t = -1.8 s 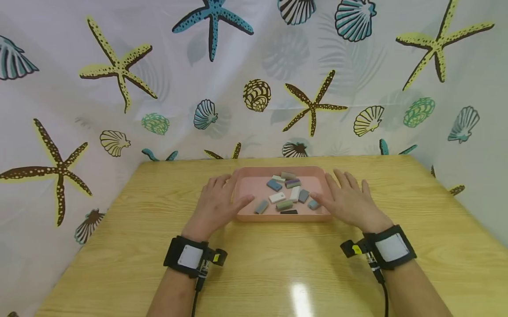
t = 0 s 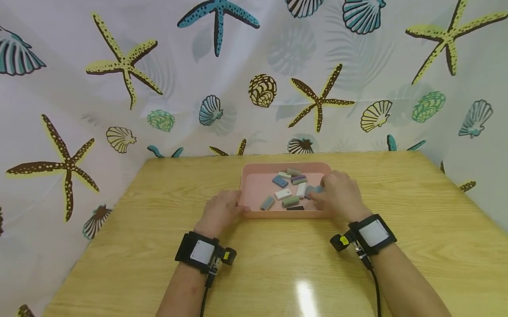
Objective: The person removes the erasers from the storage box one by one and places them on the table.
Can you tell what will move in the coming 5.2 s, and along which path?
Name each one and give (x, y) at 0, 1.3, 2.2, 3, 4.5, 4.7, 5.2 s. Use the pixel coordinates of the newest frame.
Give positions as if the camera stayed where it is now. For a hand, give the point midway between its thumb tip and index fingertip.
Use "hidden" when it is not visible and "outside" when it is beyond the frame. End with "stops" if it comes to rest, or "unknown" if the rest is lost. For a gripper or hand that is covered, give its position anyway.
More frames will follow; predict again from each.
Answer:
light blue eraser: (315, 190) (266, 246) stops
olive green eraser: (291, 201) (291, 201) (291, 201) hidden (282, 240) (282, 243) (282, 246)
right hand: (313, 194) (267, 244) (287, 198) (288, 198) (282, 235) (282, 239) (280, 233)

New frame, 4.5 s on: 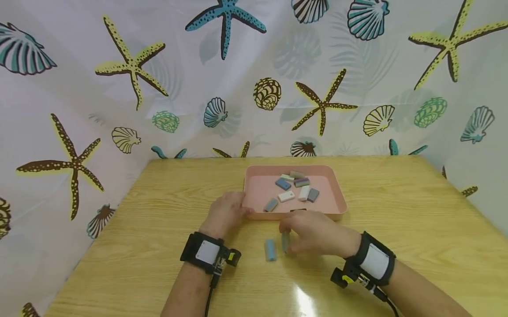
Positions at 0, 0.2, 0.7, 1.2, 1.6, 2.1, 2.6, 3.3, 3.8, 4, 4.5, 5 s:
slate gray eraser: (314, 195) (314, 195) (314, 195) (313, 194) (313, 193) (312, 194) (316, 197) (310, 210) (305, 239) (305, 245) stops
right hand: (286, 236) (286, 240) (284, 235) (306, 196) (310, 194) (311, 194) (316, 197) (312, 214) (306, 236) (306, 241) (306, 243) (301, 220)

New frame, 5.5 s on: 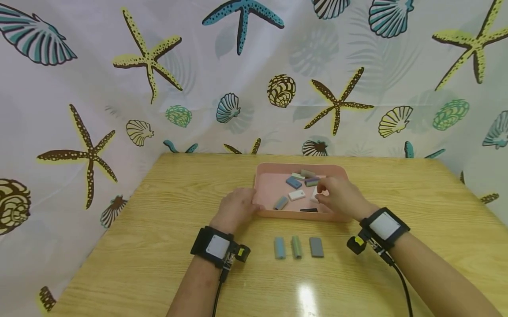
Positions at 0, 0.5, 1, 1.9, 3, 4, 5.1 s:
plain white eraser: (315, 195) (315, 196) (318, 196) (323, 206) (335, 247) stops
right hand: (315, 194) (315, 194) (318, 195) (324, 207) (334, 246) (295, 195) (278, 200)

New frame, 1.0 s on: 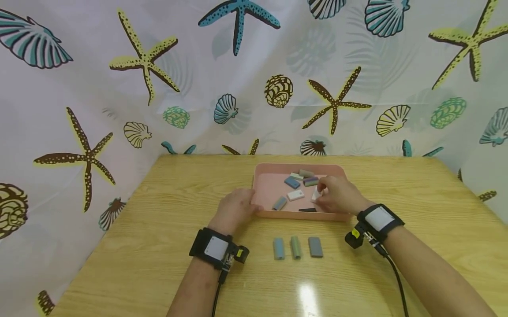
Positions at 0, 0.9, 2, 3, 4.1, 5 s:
plain white eraser: (316, 195) (321, 206) (333, 247) stops
gray-green and blue eraser: (279, 203) (279, 203) (279, 203) (279, 203) (276, 202) (297, 198)
right hand: (316, 195) (322, 207) (332, 245) (293, 195) (276, 200) (295, 200)

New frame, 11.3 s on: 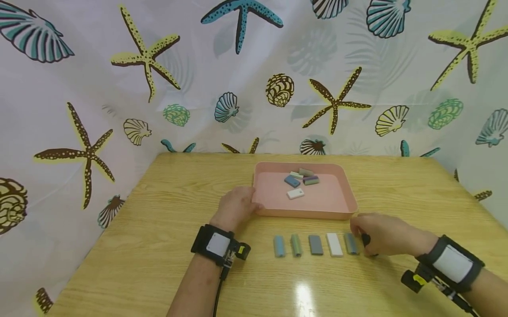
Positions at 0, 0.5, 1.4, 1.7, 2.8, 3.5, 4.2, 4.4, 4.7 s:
white eraser with small logo: (295, 193) (295, 193) (295, 193) (291, 193) (295, 196) (283, 234) (283, 276) stops
right hand: (355, 241) (351, 238) (299, 193) (293, 192) (299, 197) (287, 234) (287, 273) stops

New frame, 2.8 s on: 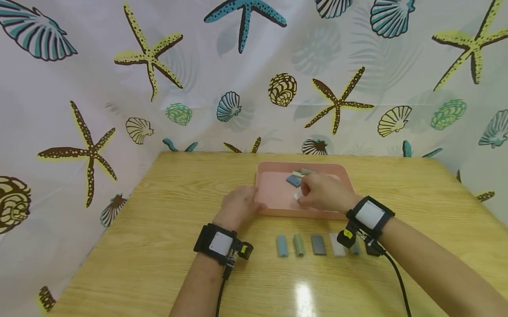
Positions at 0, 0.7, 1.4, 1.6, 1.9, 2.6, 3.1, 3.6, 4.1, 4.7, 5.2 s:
white eraser with small logo: (298, 196) (285, 234) (285, 276) stops
right hand: (301, 197) (289, 234) (290, 273) (290, 274) (291, 275) (297, 205) (313, 181) (312, 180) (310, 180) (312, 181) (308, 187)

